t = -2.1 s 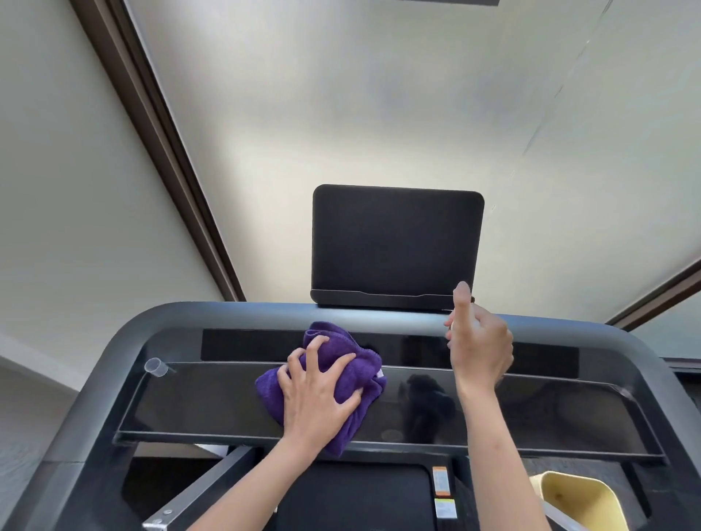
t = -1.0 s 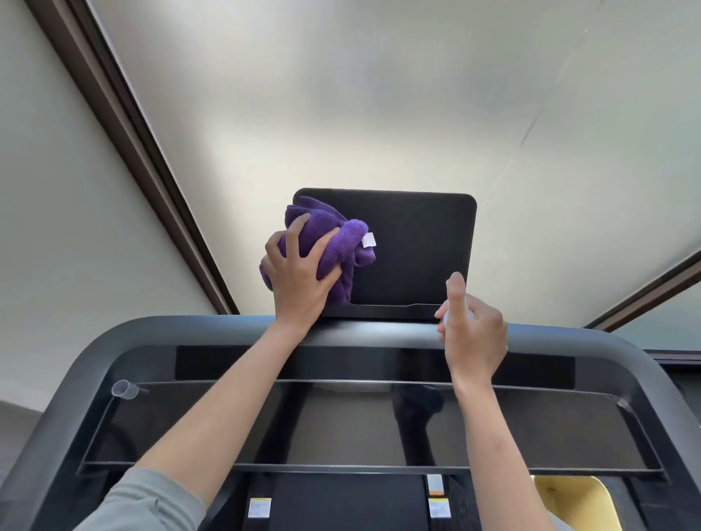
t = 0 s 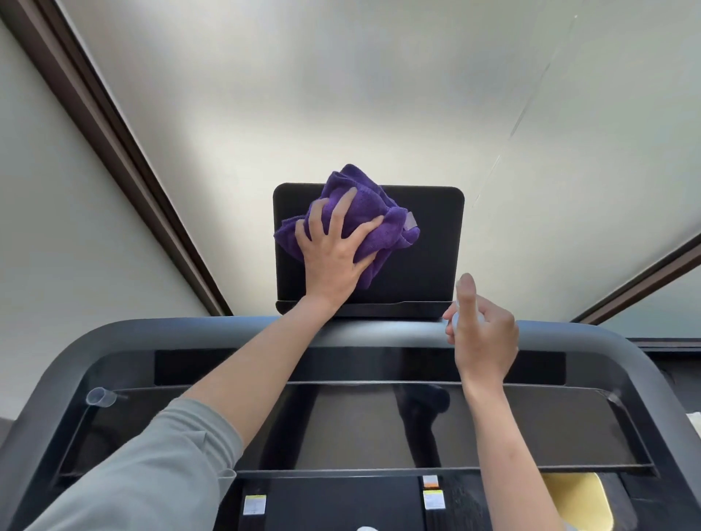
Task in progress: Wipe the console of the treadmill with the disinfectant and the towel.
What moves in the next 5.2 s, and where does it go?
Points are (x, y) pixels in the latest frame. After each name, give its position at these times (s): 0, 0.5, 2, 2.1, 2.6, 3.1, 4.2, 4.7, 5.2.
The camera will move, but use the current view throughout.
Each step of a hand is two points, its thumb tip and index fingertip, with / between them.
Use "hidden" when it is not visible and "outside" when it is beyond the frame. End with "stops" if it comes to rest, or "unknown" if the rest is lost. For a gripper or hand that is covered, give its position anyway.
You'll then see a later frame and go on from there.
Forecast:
purple towel: (349, 224) (386, 225) (430, 239) (419, 270) (413, 302) (368, 304) (383, 304) (347, 314) (215, 345)
small white and blue disinfectant spray bottle: (462, 322) (489, 322) (539, 360) (535, 361) (522, 372) (514, 362) (490, 363) (473, 363) (399, 371)
left hand: (374, 245)/(370, 218) (420, 244)/(410, 196) (448, 261)/(449, 243) (434, 287)/(437, 271) (440, 307)/(430, 296) (405, 300)/(393, 291) (420, 305)/(412, 287) (370, 317)/(374, 299) (236, 337)/(226, 319)
right hand: (471, 279)/(445, 325) (501, 280)/(469, 326) (558, 318)/(516, 361) (554, 319)/(513, 362) (539, 333)/(499, 373) (528, 321)/(492, 363) (502, 321)/(470, 364) (485, 320)/(454, 364) (404, 329)/(386, 372)

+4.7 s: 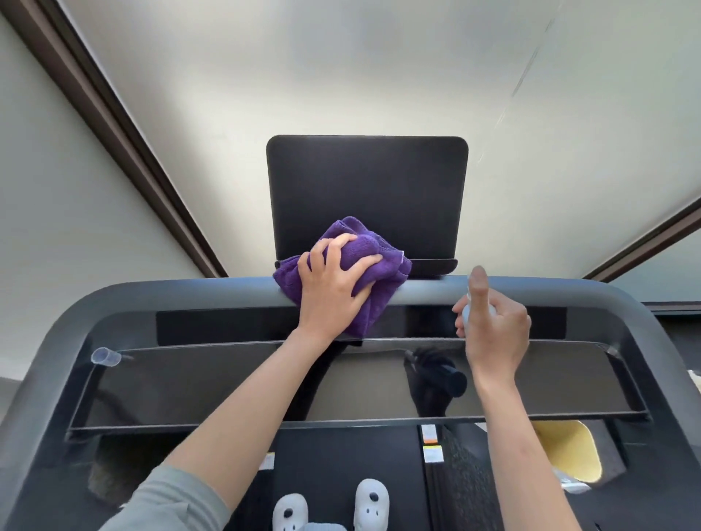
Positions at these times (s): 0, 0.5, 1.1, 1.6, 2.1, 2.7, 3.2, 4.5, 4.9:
purple towel: (345, 274) (212, 307) (263, 320) (406, 311) (545, 314) (525, 363) (382, 368) (326, 357) (439, 355)
small white and blue disinfectant spray bottle: (473, 314) (398, 323) (375, 357) (524, 368) (661, 394) (640, 409) (487, 398) (417, 407) (608, 456)
left hand: (369, 276)/(372, 258) (234, 298)/(222, 281) (295, 320)/(292, 295) (437, 314)/(435, 288) (579, 328)/(584, 302) (562, 387)/(558, 357) (408, 384)/(408, 347) (358, 369)/(366, 338) (479, 372)/(479, 342)
right hand: (486, 270)/(454, 318) (403, 280)/(385, 326) (378, 312)/(362, 355) (539, 326)/(500, 365) (694, 352)/(627, 388) (682, 368)/(606, 399) (503, 354)/(465, 393) (424, 360)/(400, 405) (638, 416)/(578, 452)

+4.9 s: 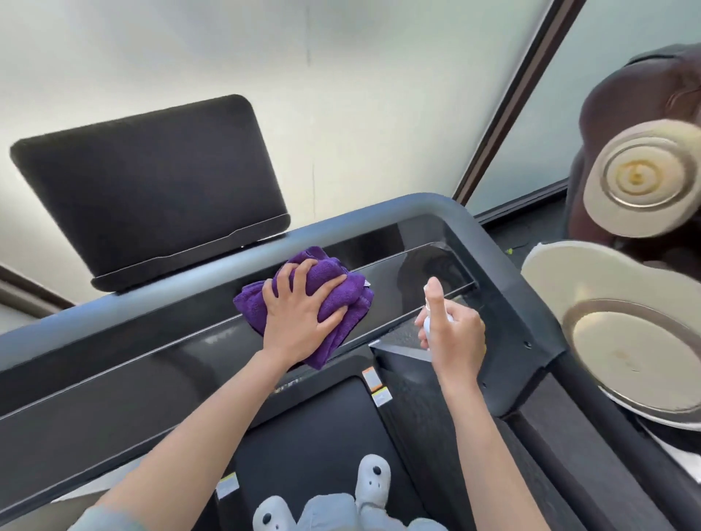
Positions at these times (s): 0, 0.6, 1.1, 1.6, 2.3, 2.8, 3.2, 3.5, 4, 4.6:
purple towel: (307, 303) (368, 282) (346, 291) (317, 311) (196, 386) (44, 431) outside outside (14, 435) (23, 401)
small white and blue disinfectant spray bottle: (433, 323) (505, 313) (482, 306) (456, 299) (386, 307) (292, 351) (184, 385) (195, 371) (202, 355) (211, 332)
left hand: (342, 303)/(339, 279) (398, 289)/(397, 269) (370, 295)/(368, 270) (340, 308)/(331, 285) (208, 371)/(197, 350) (58, 414)/(29, 389) outside outside (68, 397)/(33, 367) (85, 362)/(33, 338)
right hand: (438, 282)/(419, 331) (529, 259)/(491, 306) (492, 254)/(470, 301) (457, 253)/(440, 304) (360, 277)/(372, 316) (240, 317)/(286, 348) (137, 361)/(184, 394) (137, 352)/(207, 374) (145, 342)/(214, 361) (155, 314)/(220, 339)

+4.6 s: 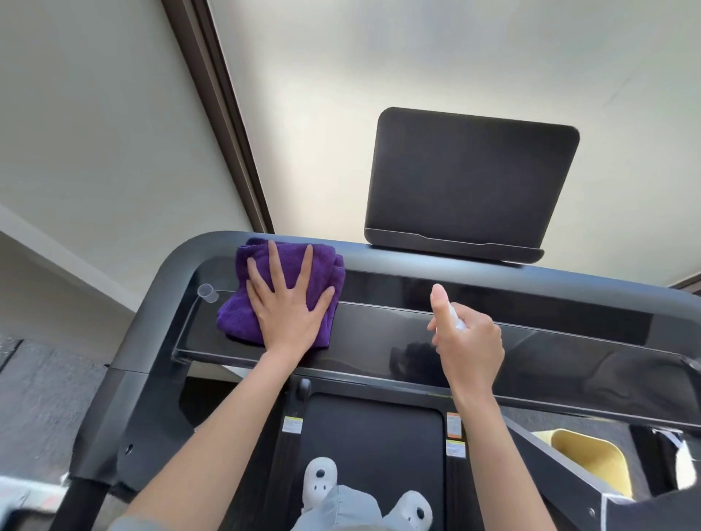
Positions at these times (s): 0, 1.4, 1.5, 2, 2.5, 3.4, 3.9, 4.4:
purple towel: (284, 292) (509, 313) (483, 317) (505, 311) (649, 356) (403, 338) (305, 322) (291, 315)
small white and blue disinfectant spray bottle: (458, 326) (656, 374) (656, 377) (692, 396) outside (555, 378) (490, 354) (476, 339)
left hand: (330, 288)/(306, 251) (556, 335)/(550, 287) (521, 333)/(510, 284) (552, 324)/(545, 283) (693, 401)/outside (438, 366)/(435, 318) (341, 327)/(335, 286) (324, 323)/(310, 278)
right hand: (440, 291)/(442, 331) (666, 331)/(621, 373) (666, 333)/(622, 375) outside/(655, 393) outside (571, 334)/(529, 373) (500, 311)/(474, 354) (481, 297)/(459, 341)

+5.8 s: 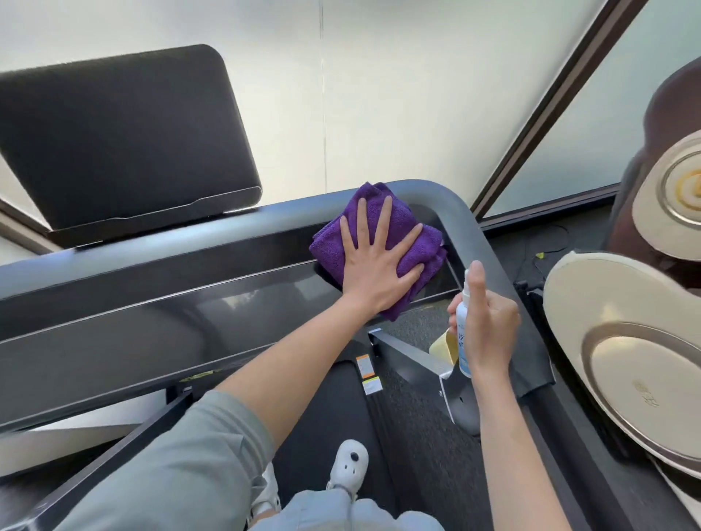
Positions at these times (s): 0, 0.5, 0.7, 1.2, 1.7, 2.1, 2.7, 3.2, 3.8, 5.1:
purple towel: (379, 249) (364, 258) (397, 253) (372, 266) (361, 272) (374, 262) (455, 259) (442, 230) (470, 263) (460, 353)
small white and blue disinfectant spray bottle: (464, 325) (469, 325) (485, 332) (507, 350) (510, 340) (518, 342) (535, 334) (559, 337) (596, 438) outside
left hand: (420, 263)/(415, 225) (405, 274)/(404, 236) (436, 276)/(441, 238) (407, 284)/(410, 251) (391, 300)/(401, 265) (408, 267)/(403, 253) (494, 288)/(498, 269) (484, 242)/(489, 223) (523, 281)/(513, 269) (506, 353)/(498, 337)
right hand: (482, 263)/(447, 318) (488, 267)/(452, 320) (506, 278)/(467, 329) (545, 290)/(493, 342) (553, 284)/(505, 325) (570, 296)/(501, 331) (579, 289)/(516, 330) (607, 293)/(539, 334) (669, 404)/(576, 426) outside

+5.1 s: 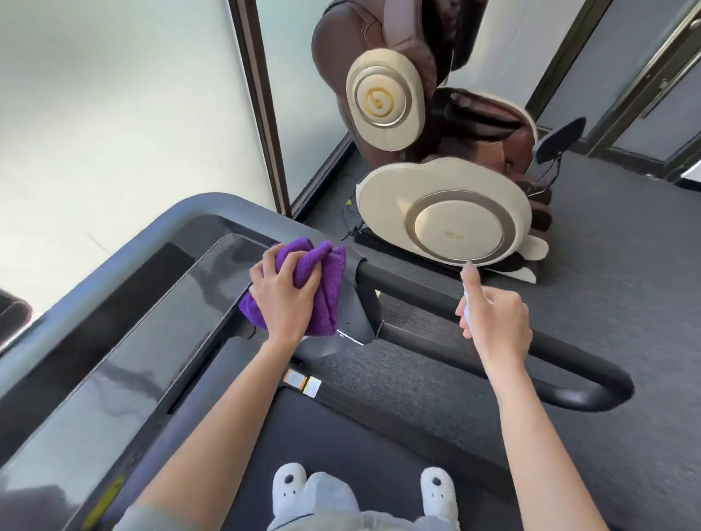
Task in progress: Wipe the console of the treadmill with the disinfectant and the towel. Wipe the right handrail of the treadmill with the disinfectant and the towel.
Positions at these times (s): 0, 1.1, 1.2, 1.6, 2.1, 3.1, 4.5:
purple towel: (297, 287) (364, 413) (366, 413) (409, 409) (454, 429) (505, 438) (376, 454)
small white and blue disinfectant spray bottle: (469, 312) (505, 273) (526, 275) (586, 288) (632, 294) (680, 336) (466, 403)
left hand: (317, 262)/(311, 258) (366, 379)/(340, 373) (371, 378)/(345, 372) (415, 374)/(385, 370) (447, 398)/(431, 396) (501, 404)/(476, 402) (377, 425)/(362, 415)
right hand: (472, 259)/(462, 316) (462, 239)/(489, 275) (482, 237)/(511, 277) (534, 256)/(569, 286) (610, 275)/(592, 299) (657, 317)/(648, 343) (472, 348)/(457, 377)

